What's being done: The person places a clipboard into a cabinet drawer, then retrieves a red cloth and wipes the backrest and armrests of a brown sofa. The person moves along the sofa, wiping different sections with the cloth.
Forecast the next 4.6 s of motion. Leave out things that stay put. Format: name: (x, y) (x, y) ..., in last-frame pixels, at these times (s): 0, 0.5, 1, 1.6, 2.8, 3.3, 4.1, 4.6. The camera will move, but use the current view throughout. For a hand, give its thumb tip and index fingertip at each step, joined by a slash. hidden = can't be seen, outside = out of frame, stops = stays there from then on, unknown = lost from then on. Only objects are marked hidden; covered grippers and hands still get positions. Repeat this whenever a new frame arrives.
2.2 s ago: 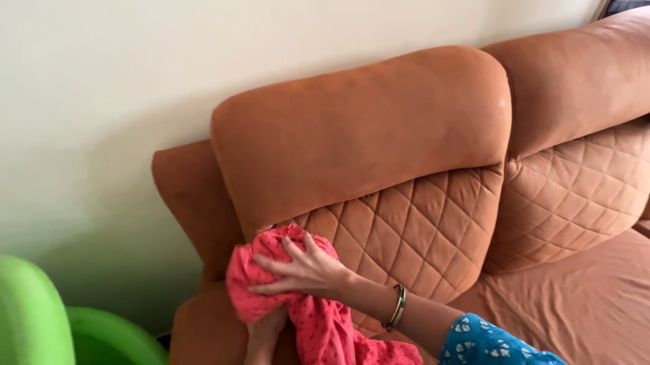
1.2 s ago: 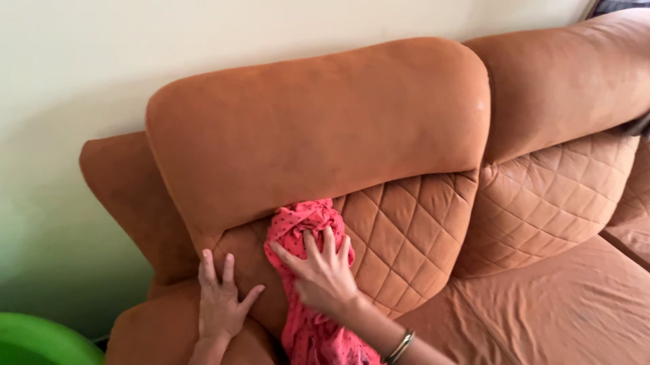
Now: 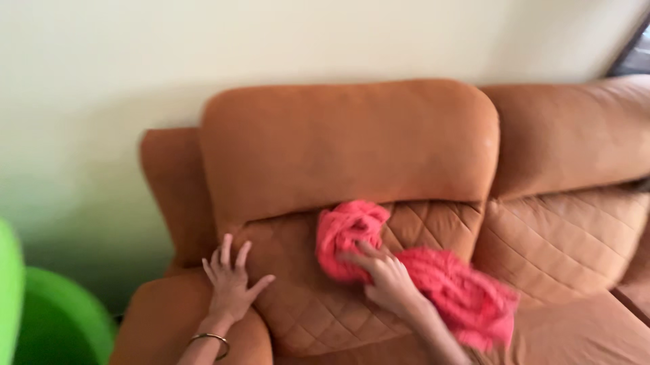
red polka-dot cloth: (408, 270) (402, 160) (362, 204) (403, 358) (435, 344) (422, 301) (473, 282) outside
left hand: (269, 272)/(242, 238) (241, 116)/(236, 92) (239, 118)/(240, 96) (305, 305)/(290, 251) (329, 289)/(324, 243) (361, 296)/(367, 219) (361, 303)/(370, 219) (359, 302)/(370, 217)
right hand: (380, 282)/(348, 255) (395, 122)/(408, 57) (312, 200)/(273, 170) outside/(331, 362) (455, 322)/(441, 294) (426, 267)/(404, 239) (476, 235)/(517, 209) (395, 343)/(431, 342)

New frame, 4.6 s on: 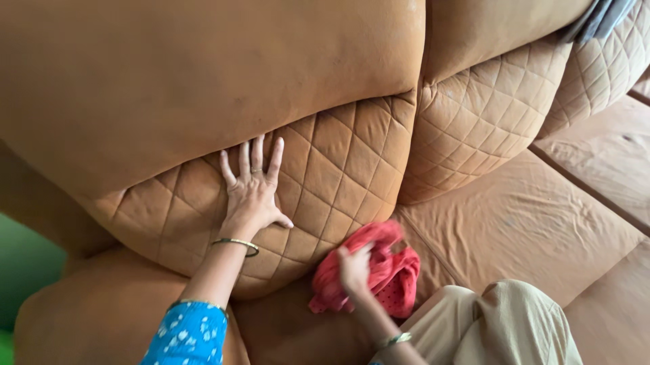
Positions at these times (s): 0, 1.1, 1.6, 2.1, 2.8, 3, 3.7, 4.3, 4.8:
red polka-dot cloth: (374, 272) (338, 287) (300, 265) (388, 262) (402, 241) (391, 257) (362, 44) (390, 71) (502, 182)
left hand: (290, 229)/(278, 137) (214, 270)/(177, 217) (178, 256)/(174, 223) (229, 244)/(170, 211) (233, 241)/(170, 211) (234, 240)/(171, 210) (235, 117)/(209, 106) outside outside
right hand: (341, 248)/(374, 237) (346, 289)/(312, 292) (268, 286)/(235, 277) (407, 249)/(396, 244) (396, 219)/(432, 202) (363, 250)/(391, 234) (328, 20)/outside outside (511, 92)/(512, 87)

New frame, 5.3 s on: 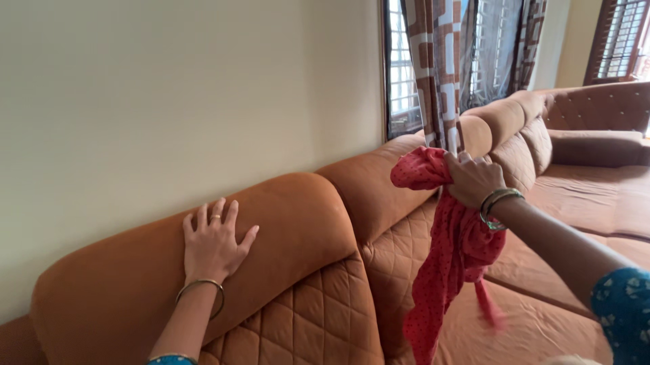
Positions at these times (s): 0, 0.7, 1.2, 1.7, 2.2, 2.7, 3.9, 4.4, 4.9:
red polka-dot cloth: (453, 235) (352, 213) (424, 184) (413, 208) (483, 257) (397, 222) (452, 180) (440, 193) (400, 189)
left hand: (254, 228)/(231, 200) (306, 178)/(301, 183) (299, 188)/(293, 195) (308, 176)/(294, 167) (315, 175)/(311, 181) (314, 176)/(306, 175) (389, 175)/(377, 164) (402, 164)/(399, 166) (334, 150)/(325, 148)
right hand: (451, 180)/(447, 154) (331, 179)/(317, 167) (398, 140)/(401, 137) (380, 165)/(368, 154) (437, 213)/(426, 208) (359, 161)/(352, 133) (440, 156)/(430, 138) (428, 172)/(418, 152) (364, 176)/(345, 156)

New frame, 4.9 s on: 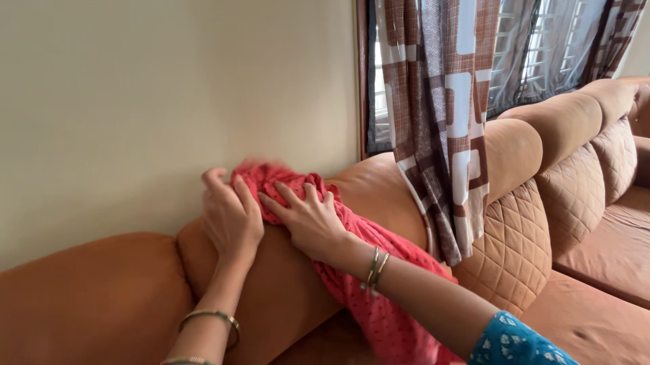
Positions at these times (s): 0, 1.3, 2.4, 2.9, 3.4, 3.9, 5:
red polka-dot cloth: (355, 248) (402, 318) outside (406, 292) (443, 335) outside outside
left hand: (243, 178)/(229, 174) (278, 293)/(295, 242) (288, 306)/(273, 231) (298, 282)/(271, 226) (296, 275)/(271, 229) (305, 288)/(283, 228) outside
right hand: (299, 220)/(268, 188) (395, 243)/(384, 210) (450, 305)/(443, 274) (389, 246)/(371, 213) (427, 268)/(450, 235) outside outside

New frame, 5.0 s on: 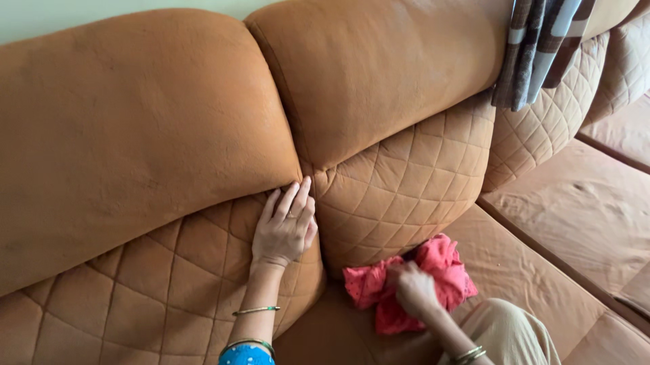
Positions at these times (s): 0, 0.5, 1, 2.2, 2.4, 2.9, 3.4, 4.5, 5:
red polka-dot cloth: (411, 281) (401, 240) (404, 293) (437, 219) (432, 220) (436, 262) (463, 204) (417, 292) (394, 240)
left hand: (311, 214)/(309, 198) (310, 212)/(309, 199) (307, 214)/(305, 201) (369, 212)/(382, 170) (394, 212)/(423, 139) (390, 226)/(426, 150) (392, 228)/(425, 150) (368, 225)/(404, 177) (316, 245)/(333, 172)
right hand: (398, 277)/(391, 280) (363, 188)/(381, 154) (423, 244)/(440, 236) (443, 156)/(461, 142) (420, 146)/(437, 123) (460, 205)/(474, 197) (467, 122)/(488, 104) (410, 244)/(405, 247) (352, 234)/(354, 201)

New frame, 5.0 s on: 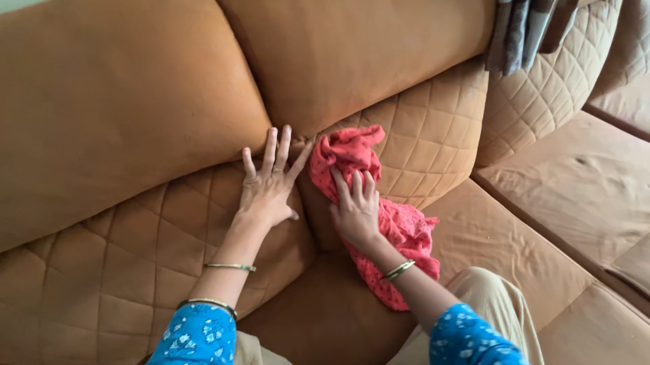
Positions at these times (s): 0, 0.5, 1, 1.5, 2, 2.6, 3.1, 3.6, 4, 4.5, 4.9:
red polka-dot cloth: (376, 213) (454, 250) (409, 275) (452, 241) outside (547, 286) (644, 341) (582, 280) outside outside (622, 151)
left hand: (297, 219)/(309, 144) (303, 215)/(312, 140) (355, 209)/(372, 140) (330, 180)/(342, 146) (348, 218)/(358, 142) (347, 220)/(357, 143) (349, 214)/(359, 142) (350, 221)/(359, 143) (361, 211)/(373, 148) (352, 168)/(360, 117) (443, 67)/(468, 18)
right hand: (335, 208)/(335, 175) (440, 226)/(442, 224) (391, 257)/(388, 249) (455, 244)/(446, 225) (622, 269)/(626, 270) (521, 268)/(514, 256) (582, 273)/(556, 252) (522, 251)/(516, 240) outside outside outside

